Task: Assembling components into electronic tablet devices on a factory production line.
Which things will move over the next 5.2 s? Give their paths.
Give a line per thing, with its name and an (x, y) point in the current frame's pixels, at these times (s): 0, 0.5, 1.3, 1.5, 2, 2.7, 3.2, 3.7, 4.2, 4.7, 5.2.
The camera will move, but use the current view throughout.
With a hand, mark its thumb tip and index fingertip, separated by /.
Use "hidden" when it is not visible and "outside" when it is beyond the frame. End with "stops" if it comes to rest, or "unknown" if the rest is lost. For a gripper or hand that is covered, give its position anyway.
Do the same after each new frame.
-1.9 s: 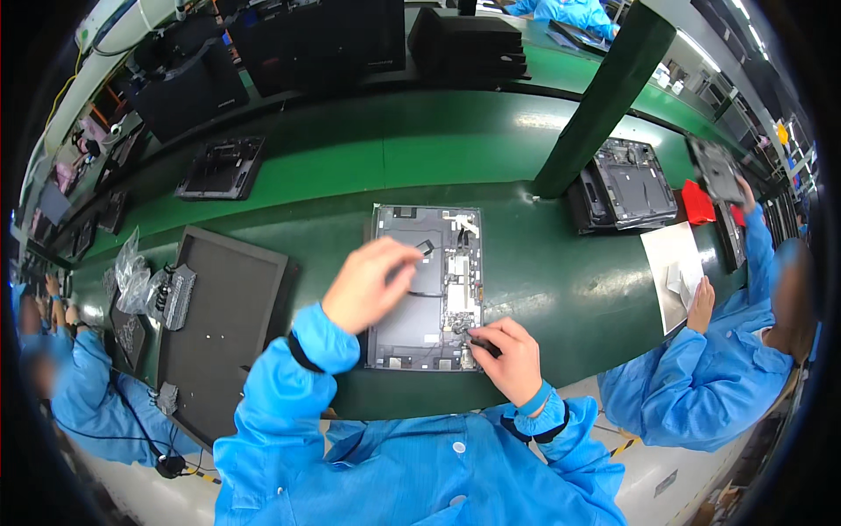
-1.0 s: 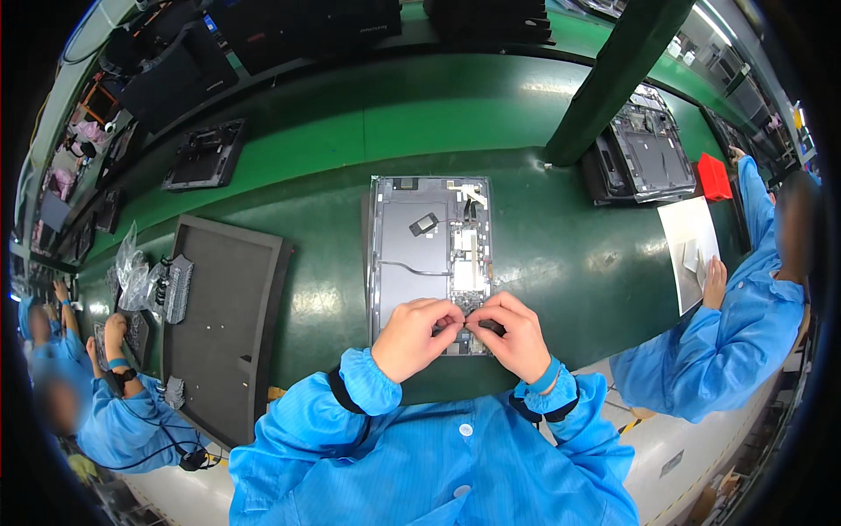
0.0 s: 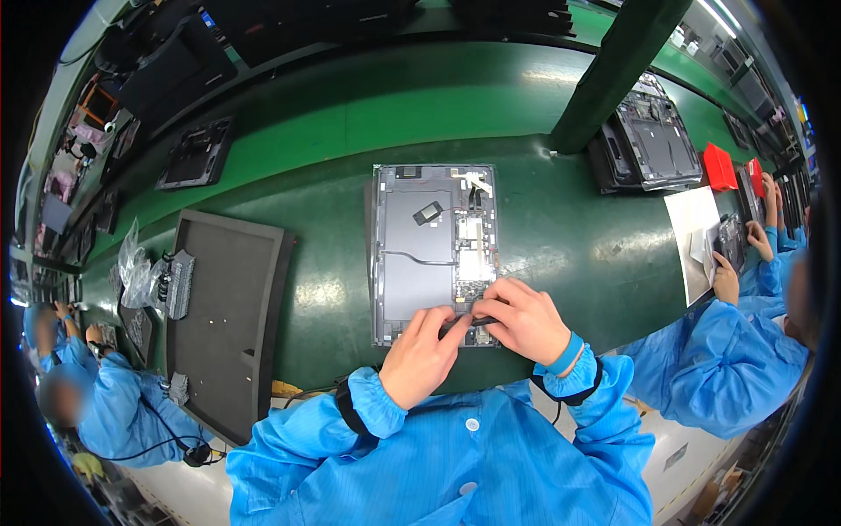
black tweezers: (484, 317) (517, 308) (512, 315) (511, 317) (518, 316) (494, 308) (537, 292) (539, 287) (534, 285) (536, 285) (528, 288)
small gray component with flex cable: hidden hidden hidden hidden hidden hidden hidden hidden hidden (180, 266) (180, 235)
left hand: (453, 342)/(467, 318) (457, 348)/(470, 317) (455, 333)/(481, 309) (455, 335)/(478, 312) (466, 346)/(474, 311) (462, 346)/(462, 311) (433, 332)/(429, 303) (264, 315)/(260, 308) (186, 274)/(181, 263) (189, 269)/(181, 260) (183, 249)/(178, 243)
right hand: (490, 325)/(482, 312) (505, 313)/(498, 299) unknown

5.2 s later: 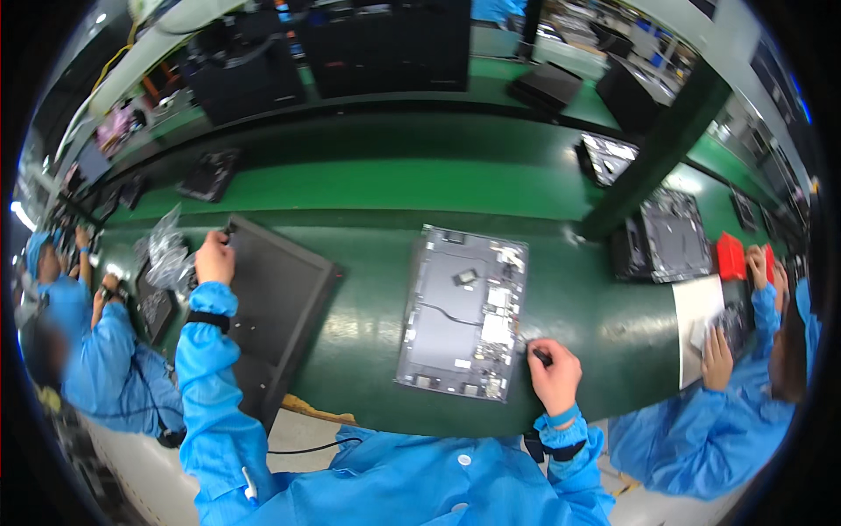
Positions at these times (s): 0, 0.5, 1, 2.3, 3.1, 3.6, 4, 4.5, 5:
black tweezers: (540, 355) (554, 302) (555, 285) (551, 295) (550, 293) (553, 295) stops
small gray component with flex cable: (227, 233) (419, 281) (489, 273) hidden hidden hidden hidden hidden hidden
left hand: (227, 247)/(223, 239) (405, 268)/(408, 240) (496, 253)/(504, 247) (503, 297)/(506, 291) stops
right hand: (536, 352)/(537, 346) (543, 298)/(547, 296) (542, 282)/(539, 285) (540, 290)/(539, 289) stops

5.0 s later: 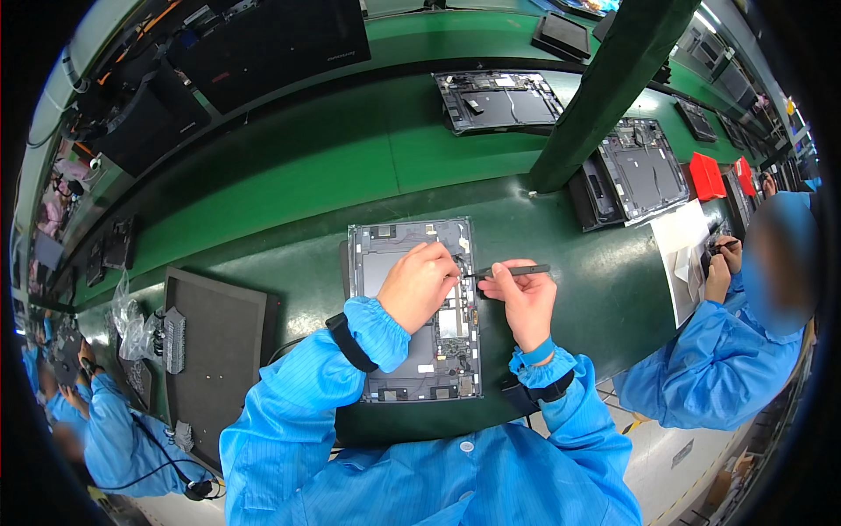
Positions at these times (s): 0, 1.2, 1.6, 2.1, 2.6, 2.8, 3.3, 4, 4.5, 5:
open tablet chassis: (415, 309) (415, 309) (415, 309) (415, 309) (415, 309) (417, 312) (403, 299) (265, 160) (201, 194) (201, 194)
open tablet chassis: (499, 100) (499, 100) (499, 100) (499, 100) (499, 100) (499, 100) (499, 100) (499, 100) (420, 101) (395, 138)
black tweezers: (513, 271) (511, 272) (517, 271) (488, 276) (480, 271) (481, 290) (454, 284) (491, 327) (494, 326) (543, 327)
right hand: (496, 266)/(496, 265) (494, 267)/(497, 266) (506, 266)/(505, 262) (495, 284)/(483, 273) (490, 280)/(480, 270) (482, 297)/(485, 284) (450, 286)/(458, 268) (482, 319)/(486, 304) (488, 321)/(493, 305) (544, 317)/(540, 304)

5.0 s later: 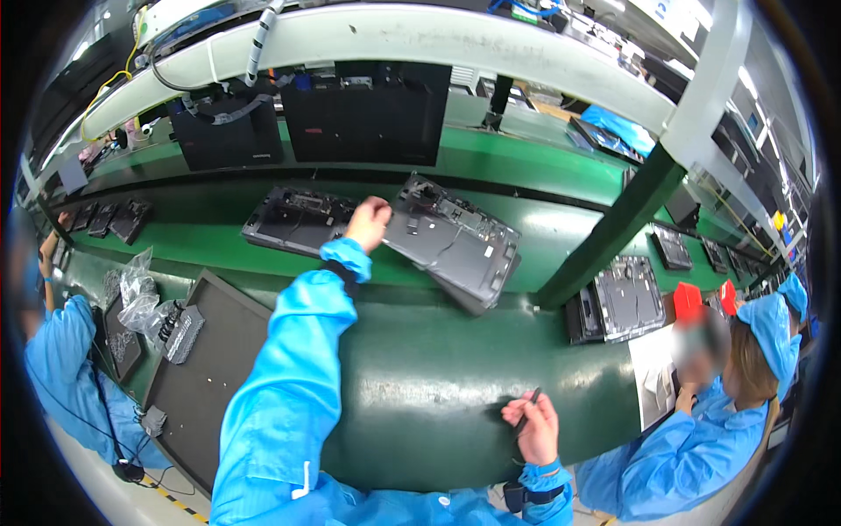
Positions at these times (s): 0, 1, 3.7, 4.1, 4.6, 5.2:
open tablet chassis: (451, 241) (427, 376) stops
black tweezers: (527, 412) (468, 422) (487, 417) (480, 418) (485, 418) (511, 403)
left hand: (393, 209)/(392, 205) (438, 413)/(437, 410) (445, 445)/(455, 418) unknown
right hand: (530, 403)/(527, 394) (460, 421)/(462, 415) (493, 423)/(490, 410) (487, 425)/(474, 416) (486, 428)/(471, 420) (507, 401)/(504, 395)

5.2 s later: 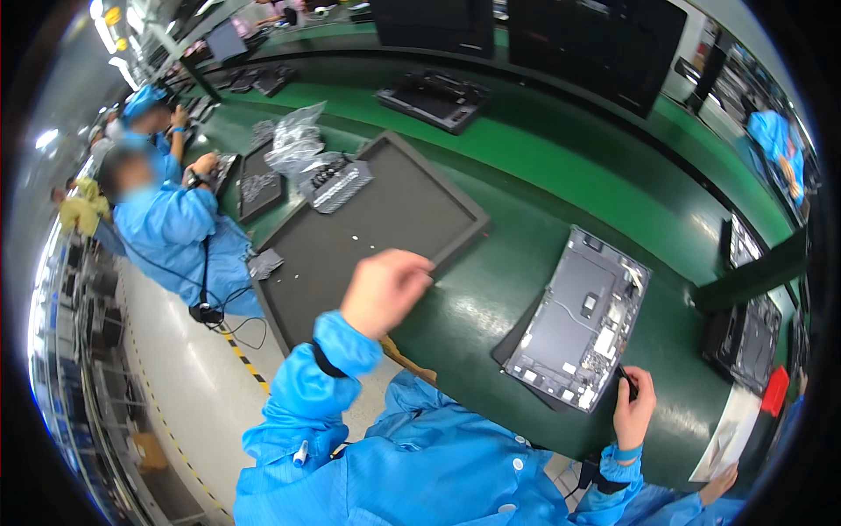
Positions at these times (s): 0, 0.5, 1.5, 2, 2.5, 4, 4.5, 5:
black tweezers: (628, 384) (626, 381) (642, 365) (632, 318) (655, 326) stops
small flat gray component: (265, 263) (271, 255) (602, 264) (642, 266) (644, 271) hidden hidden hidden
left hand: (422, 282)/(424, 268) (278, 262)/(266, 258) (543, 251)/(551, 239) (610, 267)/(619, 251) (627, 278)/(636, 269) (611, 312)/(613, 310) stops
right hand: (627, 381)/(627, 373) (625, 379)/(624, 371) (637, 356)/(642, 348) (623, 311)/(635, 302) (646, 319)/(640, 315) stops

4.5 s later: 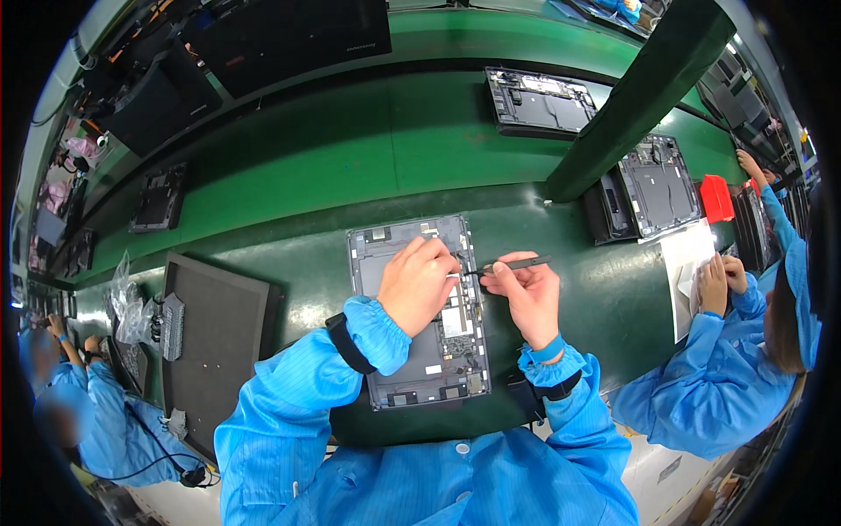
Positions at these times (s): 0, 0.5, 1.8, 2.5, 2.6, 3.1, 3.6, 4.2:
open tablet chassis: (418, 313) (418, 313) (418, 313) (418, 313) (418, 313) (418, 313) (356, 191) (295, 156)
black tweezers: (511, 266) (512, 264) (511, 267) (483, 275) (482, 275) (510, 304) (506, 301) (483, 333)
left hand: (452, 280)/(454, 271) (453, 280)/(452, 273) (453, 282)/(464, 267) (454, 284)/(464, 270) (455, 284)/(464, 269) (369, 290)/(356, 273) (299, 188)/(310, 183) (392, 130)/(384, 122)
right hand: (499, 265)/(498, 259) (497, 264)/(500, 258) (494, 266)/(498, 260) (495, 284)/(486, 273) (493, 285)/(484, 273) (484, 307)/(492, 287) (484, 300)/(481, 289) (472, 334)/(477, 326)

